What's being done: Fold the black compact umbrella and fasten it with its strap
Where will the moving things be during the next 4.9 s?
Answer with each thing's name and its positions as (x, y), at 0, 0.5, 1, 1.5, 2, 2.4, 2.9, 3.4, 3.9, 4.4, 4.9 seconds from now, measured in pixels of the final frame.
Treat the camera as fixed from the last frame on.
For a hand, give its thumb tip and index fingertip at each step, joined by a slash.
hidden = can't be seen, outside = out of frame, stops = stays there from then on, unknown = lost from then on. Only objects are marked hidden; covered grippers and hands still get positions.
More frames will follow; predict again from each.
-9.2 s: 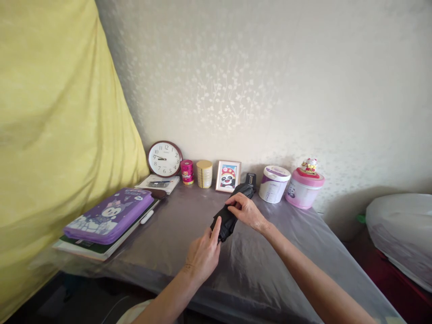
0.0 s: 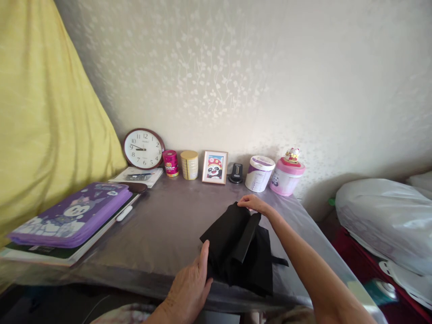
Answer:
right hand: (239, 205)/(240, 207) (240, 200)/(238, 201) (235, 208)/(235, 211) (269, 209)/(259, 204) (259, 218)/(250, 215) (250, 207)/(246, 207) (226, 202)/(225, 203) (223, 207)/(221, 208) (218, 204)/(221, 205) (217, 203)/(220, 205) (224, 200)/(223, 204)

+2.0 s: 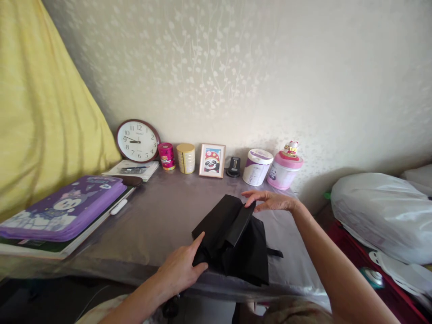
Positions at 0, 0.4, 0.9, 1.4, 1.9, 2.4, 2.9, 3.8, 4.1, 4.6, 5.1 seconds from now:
left hand: (202, 263)/(202, 232) (203, 263)/(202, 232) (202, 266)/(203, 235) (200, 266)/(198, 240) (201, 266)/(202, 241) (199, 268)/(206, 236) (201, 268)/(205, 236) (202, 266)/(203, 237) (202, 262)/(201, 235) stops
right hand: (255, 211)/(246, 208) (247, 200)/(243, 201) (223, 195)/(221, 196) (220, 200)/(218, 201) (215, 197)/(218, 199) (213, 196)/(217, 199) (220, 193)/(219, 197) (230, 204)/(225, 204) (260, 209)/(250, 207) (259, 213)/(251, 210) (244, 196)/(237, 195)

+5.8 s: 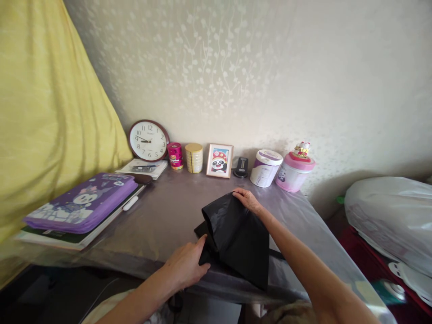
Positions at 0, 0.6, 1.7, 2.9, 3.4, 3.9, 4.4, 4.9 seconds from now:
left hand: (205, 264)/(207, 237) (207, 261)/(212, 230) (208, 262)/(208, 232) (207, 253)/(204, 231) (206, 253)/(204, 230) (205, 254)/(203, 230) (205, 257)/(204, 232) (206, 258)/(197, 222)
right hand: (234, 194)/(232, 197) (231, 198)/(229, 199) (230, 202)/(225, 201) (261, 217)/(250, 207) (257, 213)/(250, 210) (243, 197)/(239, 199) (232, 194)/(231, 198) (228, 198)/(227, 201)

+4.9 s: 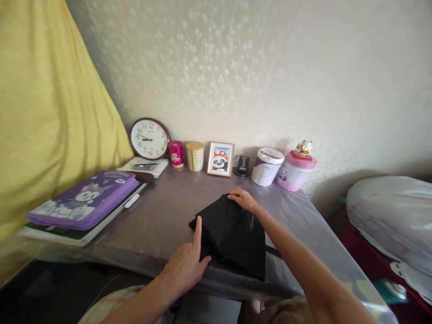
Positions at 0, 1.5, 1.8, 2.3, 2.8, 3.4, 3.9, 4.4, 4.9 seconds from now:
left hand: (206, 255)/(198, 219) (207, 254)/(209, 228) (207, 255)/(210, 228) (206, 248)/(206, 225) (205, 245)/(205, 224) (204, 246)/(205, 225) (205, 249)/(206, 224) (205, 256)/(205, 230) (206, 255)/(204, 221)
right hand: (229, 196)/(228, 199) (223, 214)/(216, 212) (225, 203)/(221, 203) (260, 211)/(252, 206) (256, 214)/(248, 207) (249, 203)/(243, 203) (238, 192)/(237, 195) (228, 194)/(228, 196) (227, 196)/(226, 198)

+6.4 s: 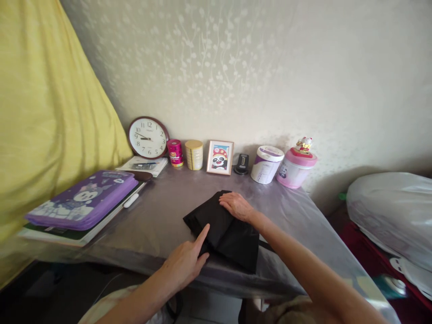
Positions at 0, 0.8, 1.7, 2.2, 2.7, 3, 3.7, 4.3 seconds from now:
left hand: (205, 253)/(207, 226) (204, 246)/(203, 223) (203, 244)/(204, 222) (203, 244)/(203, 222) (204, 239)/(202, 220) (205, 238)/(201, 221) (212, 242)/(201, 223) (207, 232)/(200, 224)
right hand: (221, 204)/(216, 204) (255, 213)/(248, 206) (245, 195)/(241, 195) (235, 189)/(234, 191) (229, 186)/(228, 189) (226, 188)/(228, 193) stops

